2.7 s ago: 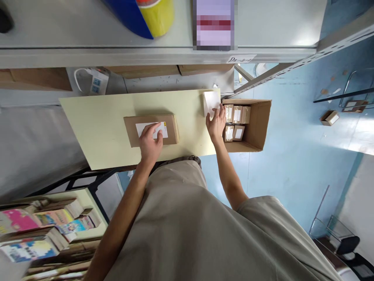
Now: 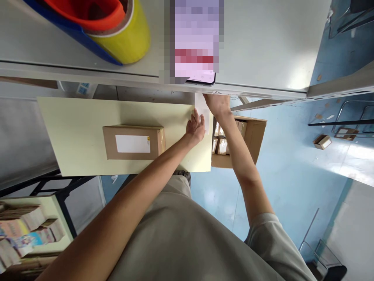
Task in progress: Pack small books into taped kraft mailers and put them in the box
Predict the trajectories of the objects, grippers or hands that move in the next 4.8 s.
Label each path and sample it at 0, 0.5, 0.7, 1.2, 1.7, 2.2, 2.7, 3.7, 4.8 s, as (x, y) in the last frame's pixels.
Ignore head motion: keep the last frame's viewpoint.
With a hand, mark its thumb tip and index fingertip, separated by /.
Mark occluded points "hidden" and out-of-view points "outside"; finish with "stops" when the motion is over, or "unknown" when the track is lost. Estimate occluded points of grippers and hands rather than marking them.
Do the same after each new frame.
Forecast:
white adhesive label: (202, 105) (215, 101) (221, 102) (193, 142) (152, 167) (87, 177) outside outside outside
left hand: (208, 131)/(203, 115) (210, 133)/(203, 114) (205, 132)/(202, 114) (175, 158)/(177, 154) (129, 181)/(132, 180) (14, 208)/(47, 173) outside outside outside
right hand: (196, 88)/(200, 95) (228, 93)/(226, 97) (235, 95)/(231, 98) (207, 139)/(211, 143) (167, 163)/(177, 162) (95, 188)/(112, 186) (2, 216)/(46, 200) (6, 210)/(36, 196) outside

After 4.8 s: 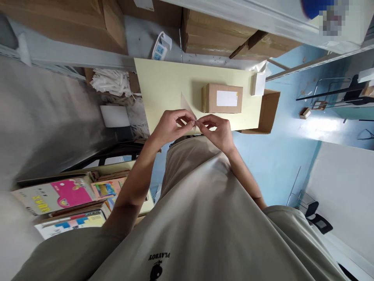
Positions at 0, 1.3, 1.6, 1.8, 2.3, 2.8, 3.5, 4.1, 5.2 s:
white adhesive label: (188, 111) (205, 115) (212, 111) (217, 107) (235, 105) (241, 106) (237, 111) (229, 106) (221, 98)
left hand: (196, 124)/(194, 124) (90, 58)/(92, 78) (160, 89)/(155, 87) (208, 115)/(203, 108) (239, 112)/(228, 108) (242, 106)/(229, 107) (235, 106)/(226, 109) (224, 99)/(216, 104) (216, 89)/(211, 93)
right hand: (193, 121)/(196, 125) (213, 122)/(214, 125) (217, 118)/(217, 121) (220, 112)/(220, 115) (238, 105)/(231, 109) (249, 104)/(244, 106) (247, 109)/(242, 113) (239, 105)/(239, 110) (231, 100)/(230, 102)

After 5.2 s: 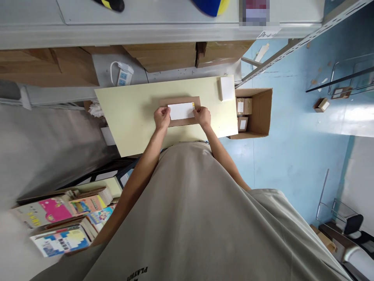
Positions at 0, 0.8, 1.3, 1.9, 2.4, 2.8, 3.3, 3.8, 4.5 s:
left hand: (172, 104)/(168, 109) (171, 105)/(169, 109) (172, 105)/(170, 109) (170, 107)/(171, 109) (171, 107)/(172, 109) (171, 108)/(172, 109) (171, 111)/(172, 110) (171, 115)/(172, 111) (170, 120)/(168, 111)
right hand: (195, 111)/(194, 113) (196, 111)/(194, 113) (196, 111)/(194, 112) (197, 114)/(196, 114) (193, 107)/(191, 108) (183, 106)/(182, 107) (178, 109)/(177, 110) (176, 113)/(175, 112) (173, 119)/(174, 110)

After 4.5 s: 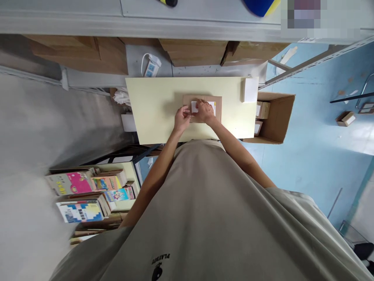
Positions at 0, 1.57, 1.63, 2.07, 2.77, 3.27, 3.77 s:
taped kraft mailer with white labels: (202, 108) (213, 128) (214, 129) (215, 125) (276, 131) (257, 137) (253, 133)
white adhesive label: (203, 108) (215, 119) (216, 120) hidden hidden hidden hidden
left hand: (190, 115)/(189, 106) (202, 127)/(194, 128) (203, 126)/(194, 128) (204, 118)/(200, 122) (285, 127)/(286, 123) (257, 130)/(255, 125) (253, 128)/(248, 125)

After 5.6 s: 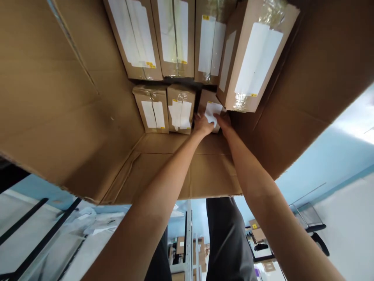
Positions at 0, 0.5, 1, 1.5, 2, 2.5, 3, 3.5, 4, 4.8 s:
taped kraft mailer with white labels: (254, 56) (254, 56) (253, 33) (246, 111) (234, 110) (218, 125) (218, 125) (218, 125) hidden hidden
white adhesive label: (227, 60) (227, 60) (233, 27) (232, 108) hidden hidden hidden hidden hidden hidden
taped kraft mailer with white labels: (211, 110) (212, 109) (206, 113) (207, 111) (202, 114) (202, 114) (202, 114) (202, 114) hidden hidden
left hand: (210, 122)/(205, 111) (207, 122)/(205, 114) (191, 115)/(192, 111) (221, 123)/(226, 116) (211, 131)/(214, 123) (191, 197)/(201, 186) unknown

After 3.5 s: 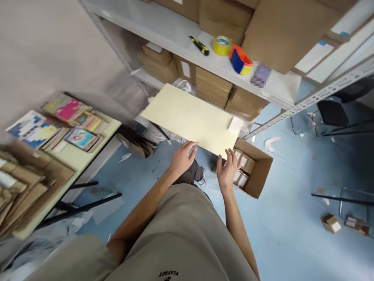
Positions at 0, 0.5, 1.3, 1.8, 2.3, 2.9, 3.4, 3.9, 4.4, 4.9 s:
small orange picture book: (89, 121) (89, 121) (89, 121) (84, 122) (91, 124) (96, 110) (110, 105) (119, 105) (139, 84) (156, 84)
left hand: (195, 148)/(199, 144) (134, 156)/(133, 154) (19, 164)/(32, 160) (74, 136)/(74, 132) (96, 131)/(94, 127) (85, 106)/(88, 108) (84, 100)/(102, 105) (99, 102)/(111, 103) (116, 80)/(127, 93) (139, 78)/(148, 86)
right hand: (222, 155)/(224, 150) (157, 152)/(164, 147) (53, 149)/(61, 140) (80, 126)/(83, 115) (94, 123)/(99, 121) (72, 97)/(86, 102) (92, 103)/(112, 100) (107, 100)/(120, 101) (131, 76)/(140, 90) (152, 74)/(155, 82)

